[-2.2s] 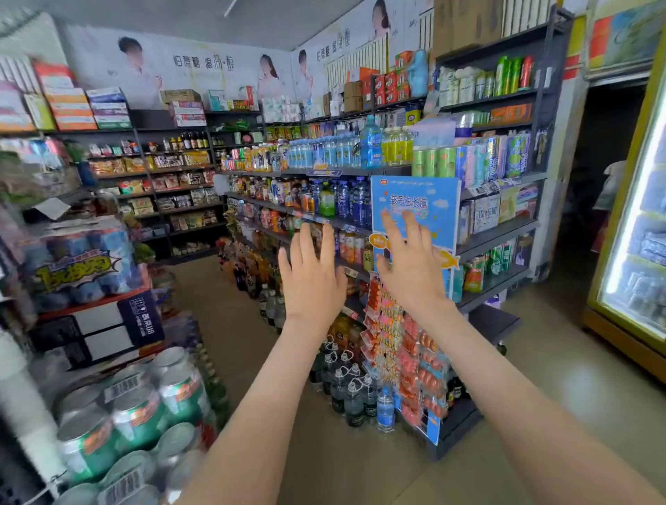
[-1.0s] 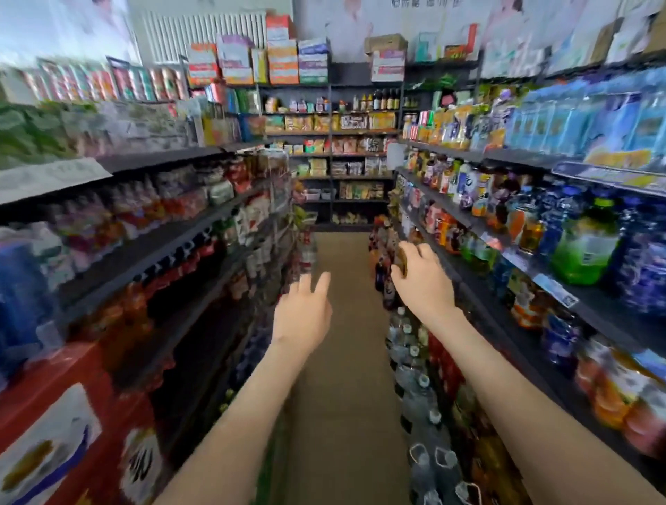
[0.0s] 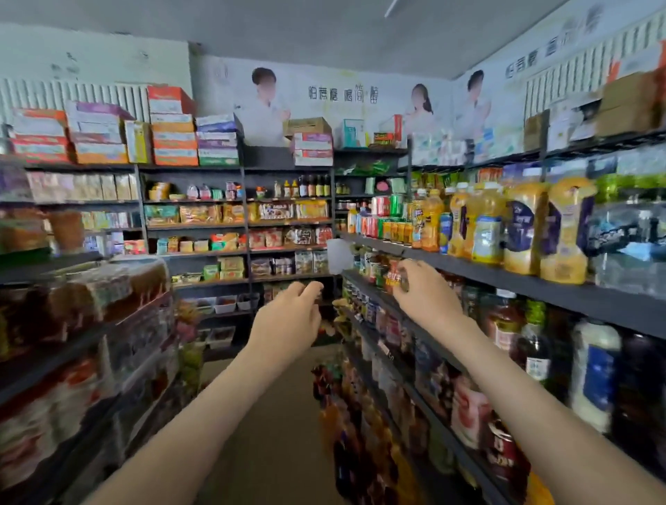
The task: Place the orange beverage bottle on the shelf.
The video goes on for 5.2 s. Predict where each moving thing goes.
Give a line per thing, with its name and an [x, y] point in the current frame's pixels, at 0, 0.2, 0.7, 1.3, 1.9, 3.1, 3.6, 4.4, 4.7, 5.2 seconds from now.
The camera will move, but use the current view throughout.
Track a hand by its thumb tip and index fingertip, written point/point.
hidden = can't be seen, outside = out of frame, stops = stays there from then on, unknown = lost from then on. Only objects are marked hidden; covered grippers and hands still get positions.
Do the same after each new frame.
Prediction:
orange juice bottle with white cap: [352, 219] [352, 219] [352, 219] [352, 219] [351, 216] [344, 234] [394, 226] [445, 224] [444, 225] [437, 223]
orange milk tea bottle with navy label: hidden [460, 219] [460, 219] [460, 219] [460, 219] [460, 219] [460, 219] [460, 214] [463, 216] [416, 211]
left hand: [319, 298]/[322, 276] [298, 270]/[294, 254] [295, 246]/[296, 239] [316, 228]/[317, 223] [337, 227]/[339, 221] [347, 247]/[352, 233] [400, 242]/[405, 227] [461, 231]/[449, 218] [461, 232]/[452, 225] [414, 223]/[416, 217]
right hand: [394, 281]/[397, 266] [348, 253]/[353, 240] [327, 243]/[332, 236] [334, 231]/[339, 223] [348, 225]/[353, 214] [344, 243]/[342, 226] [394, 238]/[390, 215] [444, 243]/[450, 214] [443, 243]/[453, 213] [435, 239]/[447, 211]

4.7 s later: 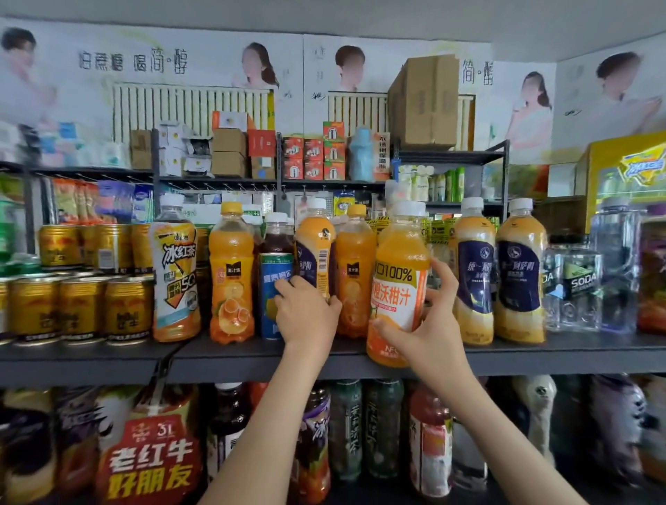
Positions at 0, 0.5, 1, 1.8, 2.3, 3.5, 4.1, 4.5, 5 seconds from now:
orange juice bottle with white cap: [398, 286] [352, 283] [320, 278] [314, 275] [300, 262] stops
orange milk tea bottle with navy label: [315, 260] [244, 253] [200, 254] [226, 278] [234, 368] outside outside outside outside
left hand: [334, 292]/[293, 278] [272, 287]/[256, 271] [232, 290]/[221, 276] [249, 313]/[242, 287] [241, 426]/[248, 361] outside outside outside outside
right hand: [376, 324]/[424, 261] [329, 317]/[374, 256] [299, 313]/[342, 276] [299, 312]/[328, 273] [211, 394]/[236, 350] outside outside/[3, 451] outside/[3, 433] outside

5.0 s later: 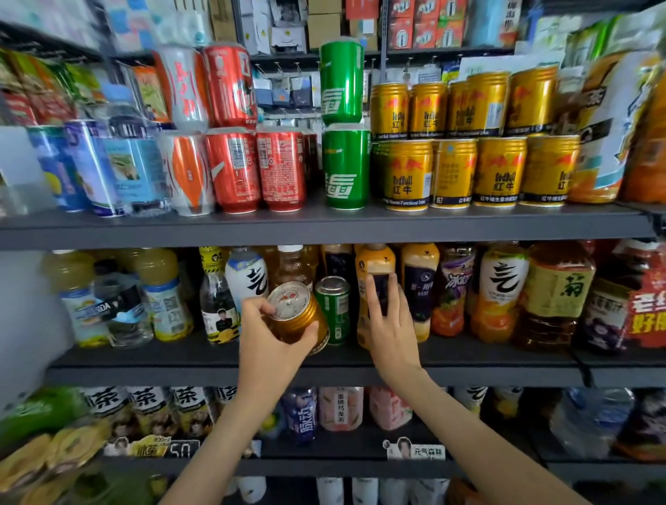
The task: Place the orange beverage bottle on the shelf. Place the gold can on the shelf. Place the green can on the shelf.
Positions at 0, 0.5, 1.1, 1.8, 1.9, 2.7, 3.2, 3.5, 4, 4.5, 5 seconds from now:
gold Red Bull can: [297, 315] [321, 289] [468, 83] [445, 107] [446, 108] [440, 105] stops
green soda can: [333, 309] [333, 309] [333, 309] hidden hidden hidden [330, 305] [330, 310] [329, 294] [328, 211] [358, 33]
left hand: [316, 325]/[280, 308] [345, 301]/[303, 275] [502, 65]/[468, 17] [475, 86]/[433, 56] [474, 90]/[442, 63] [420, 198]/[408, 162] [304, 341]/[307, 306] [307, 348]/[306, 305] [332, 322]/[318, 269] [341, 244]/[324, 176] [334, 76]/[306, 22]
right hand: [363, 336]/[376, 276] [357, 303]/[370, 257] [447, 120]/[491, 48] [482, 123]/[492, 56] [479, 126]/[491, 55] [427, 225]/[432, 189] [330, 338]/[335, 291] [319, 323]/[337, 296] [307, 318]/[334, 271] [304, 232]/[344, 169] [332, 14]/[350, 9]

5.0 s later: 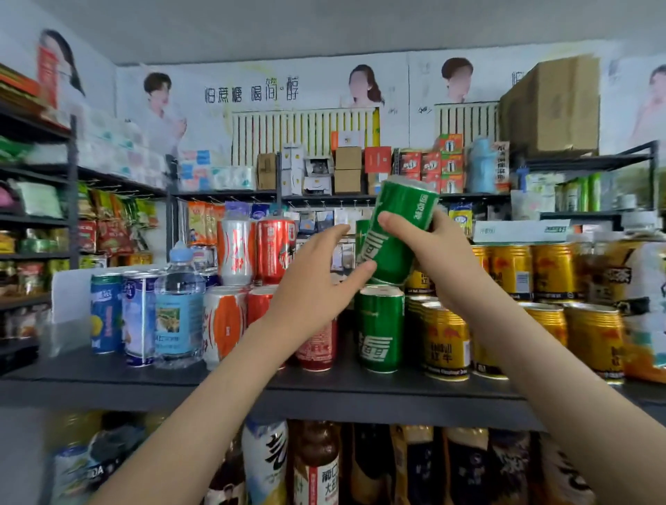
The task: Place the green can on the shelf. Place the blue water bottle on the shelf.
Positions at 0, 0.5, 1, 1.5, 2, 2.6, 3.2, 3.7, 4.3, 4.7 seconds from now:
green soda can: [396, 229] [384, 248] stops
blue water bottle: [179, 309] [179, 309] [179, 309] [179, 309] [179, 309] [188, 309] [179, 339] outside hidden hidden
left hand: [378, 265]/[352, 220] [395, 276]/[373, 263] [394, 286]/[367, 255] [336, 296]/[322, 256] [114, 348]/[103, 315] [132, 356]/[130, 310] [153, 395]/[141, 321] outside outside outside
right hand: [377, 221]/[389, 212] [359, 235]/[386, 247] [359, 266]/[393, 232] [354, 280]/[375, 233] [151, 328]/[187, 284] [157, 303]/[201, 261] [137, 352]/[193, 284] outside unknown

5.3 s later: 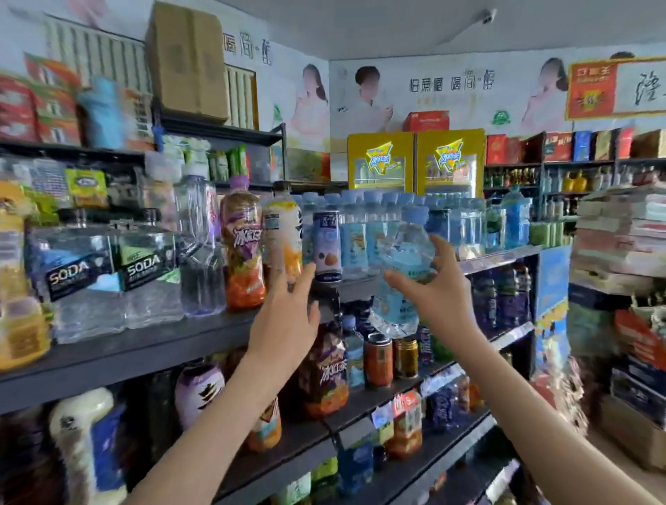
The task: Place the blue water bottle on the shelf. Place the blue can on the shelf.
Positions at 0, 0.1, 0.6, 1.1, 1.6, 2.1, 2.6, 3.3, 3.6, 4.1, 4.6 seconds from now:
blue water bottle: [403, 274] [401, 267] [398, 240] [390, 239] [359, 234] [326, 237] stops
blue almond drink can: [327, 246] [327, 246] [327, 233] [346, 229] [321, 250] [291, 291] [117, 502] hidden hidden hidden hidden
left hand: [318, 298]/[311, 254] [329, 277]/[323, 236] [342, 249]/[329, 202] [359, 243]/[339, 196] [324, 261]/[319, 206] [303, 302]/[268, 244] [147, 494]/[58, 413] unknown
right hand: [387, 269]/[426, 229] [387, 262]/[422, 225] [389, 240]/[408, 210] [380, 237]/[398, 207] [325, 240]/[350, 208] [326, 247]/[332, 223] outside/[92, 465] unknown

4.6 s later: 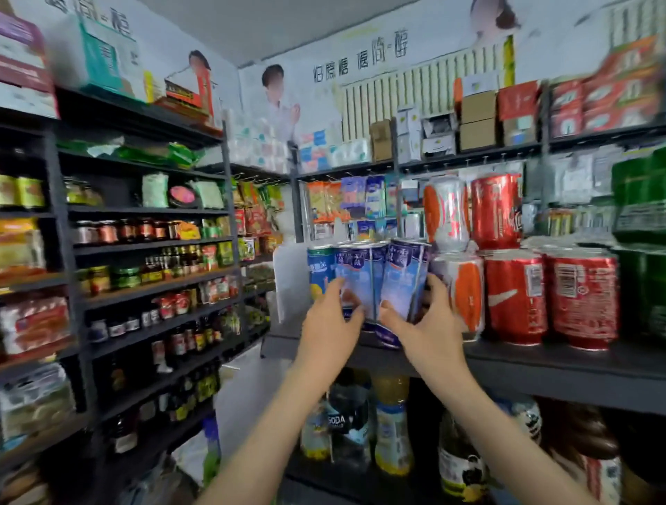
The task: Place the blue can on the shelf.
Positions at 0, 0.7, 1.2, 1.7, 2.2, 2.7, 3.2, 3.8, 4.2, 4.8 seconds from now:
blue almond drink can: [402, 292] [369, 289] [351, 284] [383, 300] hidden hidden hidden hidden hidden hidden
blue almond drink can: [360, 281] [321, 281] [318, 282] [353, 302] hidden hidden hidden hidden hidden hidden
left hand: [362, 304]/[346, 274] [342, 298]/[321, 285] [344, 303]/[318, 270] outside unknown
right hand: [379, 308]/[409, 274] [368, 311]/[393, 282] [357, 306]/[388, 277] outside unknown

